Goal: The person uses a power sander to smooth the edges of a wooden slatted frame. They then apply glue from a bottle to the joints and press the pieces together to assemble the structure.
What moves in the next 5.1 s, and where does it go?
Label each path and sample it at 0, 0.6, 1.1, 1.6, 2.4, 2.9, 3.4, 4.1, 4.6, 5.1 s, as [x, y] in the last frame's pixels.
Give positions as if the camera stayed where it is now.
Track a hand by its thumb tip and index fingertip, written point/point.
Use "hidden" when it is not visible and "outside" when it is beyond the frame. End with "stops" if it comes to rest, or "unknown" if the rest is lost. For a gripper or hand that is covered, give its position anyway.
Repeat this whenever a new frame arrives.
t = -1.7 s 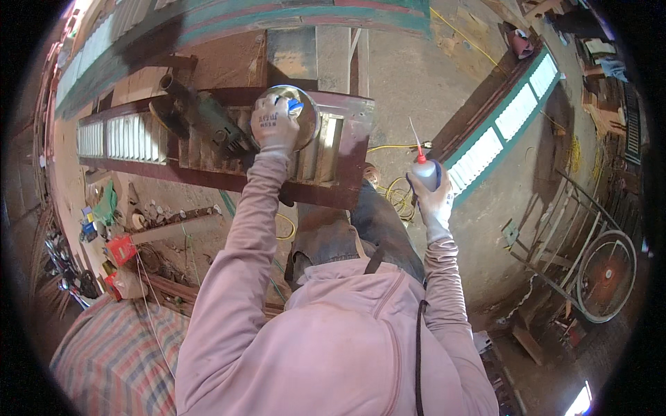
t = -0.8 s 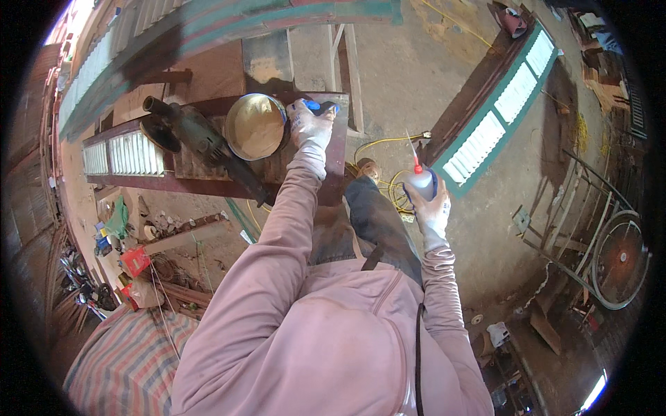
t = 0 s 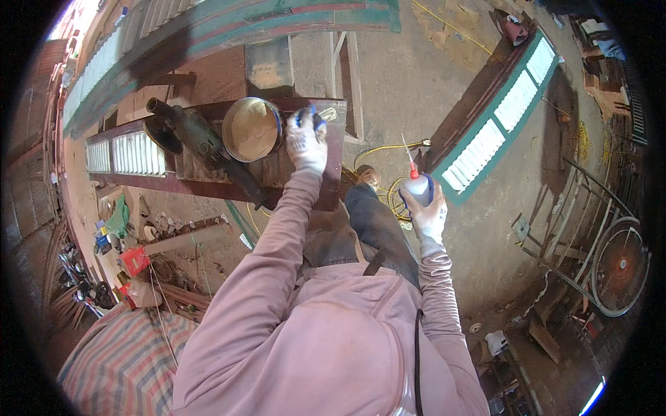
white glue bottle with red nozzle: [417, 187] [409, 180] [394, 162] [382, 150] [377, 148] [376, 148] [371, 147] [379, 140] [376, 137] [383, 146]
left hand: [324, 127]/[307, 108] [358, 141]/[337, 107] [357, 191]/[353, 156] [349, 176]/[336, 146] stops
right hand: [404, 190]/[426, 177] [396, 185]/[416, 170] [379, 168]/[403, 146] [371, 162]/[391, 135] [369, 158]/[386, 133] [368, 157]/[386, 132] [363, 157]/[379, 138] [370, 149]/[389, 128] [368, 146]/[388, 123] [372, 155]/[394, 131]

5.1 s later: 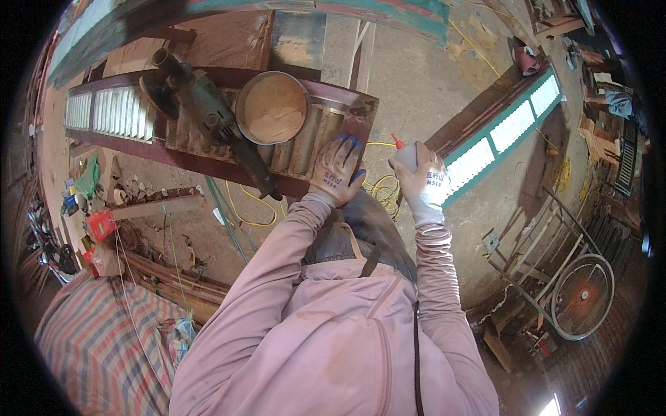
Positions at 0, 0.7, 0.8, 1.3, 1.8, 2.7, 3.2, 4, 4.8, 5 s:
white glue bottle with red nozzle: [407, 156] [409, 158] [410, 156] [405, 152] [404, 144] [411, 149] [440, 202] [423, 255] [383, 271] [385, 270]
left hand: [362, 174]/[357, 143] [363, 174]/[357, 142] [363, 174]/[357, 142] [362, 173]/[357, 143] [362, 173]/[357, 143] [363, 173]/[359, 145] [283, 125]/[270, 116] [286, 97]/[276, 83] [349, 183]/[328, 163] [344, 183]/[321, 164]
right hand: [396, 162]/[421, 143] [397, 164]/[422, 146] [398, 162]/[423, 145] [393, 158]/[418, 139] [391, 150]/[414, 136] [397, 154]/[423, 138] [425, 202]/[443, 191] [413, 253]/[427, 247] [373, 270]/[388, 265] [375, 269]/[390, 264]

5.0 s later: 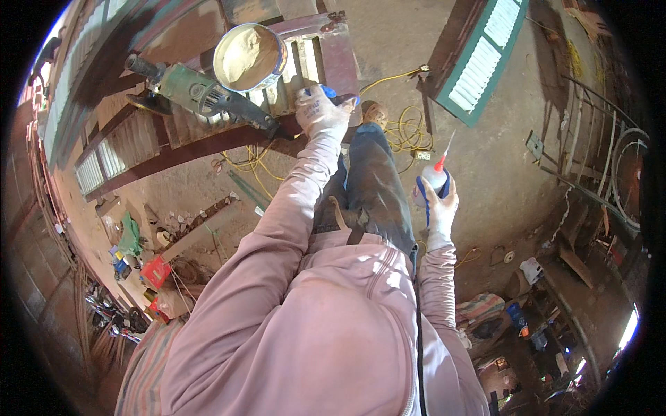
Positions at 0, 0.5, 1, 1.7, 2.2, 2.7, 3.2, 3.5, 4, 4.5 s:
white glue bottle with red nozzle: [434, 179] [432, 176] [429, 171] [422, 169] [403, 162] [379, 148] [377, 144] [377, 145] [378, 145] [394, 148]
left hand: [351, 102]/[321, 94] [336, 104]/[304, 93] [349, 129]/[327, 92] [342, 148]/[353, 123] [344, 163]/[351, 131] [334, 172]/[321, 131] stops
right hand: [422, 179]/[437, 171] [421, 177]/[435, 168] [417, 173]/[432, 163] [410, 170]/[425, 159] [390, 170]/[414, 148] [367, 158]/[395, 132] [366, 154]/[393, 129] [365, 155]/[392, 130] [367, 154]/[393, 129] [380, 155]/[408, 136]

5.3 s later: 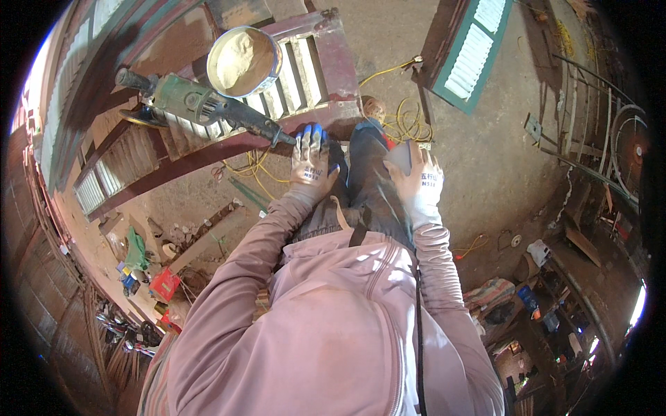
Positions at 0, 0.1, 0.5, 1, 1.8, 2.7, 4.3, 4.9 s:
white glue bottle with red nozzle: [400, 156] [399, 159] [391, 156] [384, 152] [379, 149] [393, 161] [405, 156] [365, 90]
left hand: [338, 169]/[324, 139] [337, 171]/[324, 139] [337, 173]/[325, 137] [337, 169]/[323, 136] [333, 173]/[324, 135] [334, 171]/[324, 136] [335, 172]/[327, 141] [350, 164]/[340, 136]
right hand: [388, 165]/[413, 143] [388, 168]/[413, 147] [380, 162]/[404, 137] [374, 161]/[400, 139] [367, 158]/[394, 135] [379, 168]/[407, 149] [387, 158]/[411, 142] [346, 96]/[371, 73]

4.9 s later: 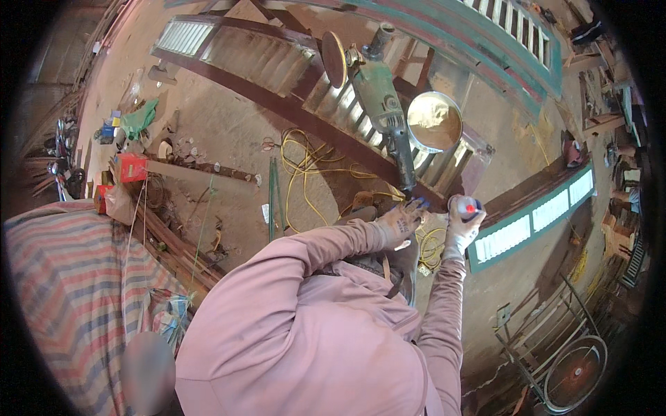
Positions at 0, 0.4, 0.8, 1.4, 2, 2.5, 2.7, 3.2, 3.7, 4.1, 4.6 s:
white glue bottle with red nozzle: [464, 208] [453, 220] [446, 217] [480, 253] [446, 243] [390, 242] [384, 251] [384, 260] [371, 250] [368, 242] [359, 228]
left hand: [409, 241]/[418, 219] [424, 234]/[425, 217] [428, 171]/[421, 153] [414, 122]/[417, 111] [421, 132]/[418, 120] [305, 119]/[302, 117] [309, 117]/[304, 113] [298, 113]/[293, 110] [307, 105]/[283, 100] [299, 104]/[272, 101] [291, 110]/[276, 97]
right hand: [453, 201]/[475, 201] [440, 217]/[462, 208] [434, 216]/[454, 210] [471, 250]/[486, 249] [434, 234]/[450, 244] [394, 235]/[398, 233] [373, 238]/[396, 247] [372, 250]/[396, 257] [357, 241]/[382, 247] [353, 233]/[382, 241] [345, 219]/[370, 221]

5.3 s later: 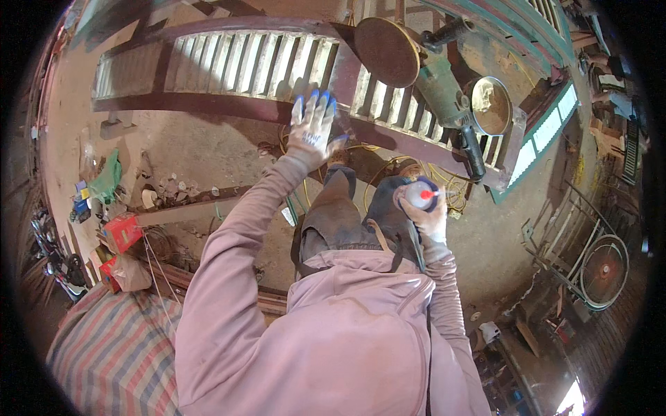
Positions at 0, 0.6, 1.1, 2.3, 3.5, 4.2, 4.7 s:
white glue bottle with red nozzle: [419, 194] [384, 147] [375, 140] [378, 144] [348, 118] [388, 166] [463, 220]
left hand: [347, 148]/[340, 108] [266, 97]/[234, 95] [268, 90]/[234, 91] [267, 90]/[234, 90] [269, 92]/[239, 91] [262, 97]/[237, 91] [479, 110]/[477, 103]
right hand: [402, 200]/[419, 182] [373, 160]/[397, 131] [365, 152]/[384, 126] [368, 155]/[390, 133] [336, 127]/[354, 97] [373, 177]/[396, 150] [450, 219]/[471, 211]

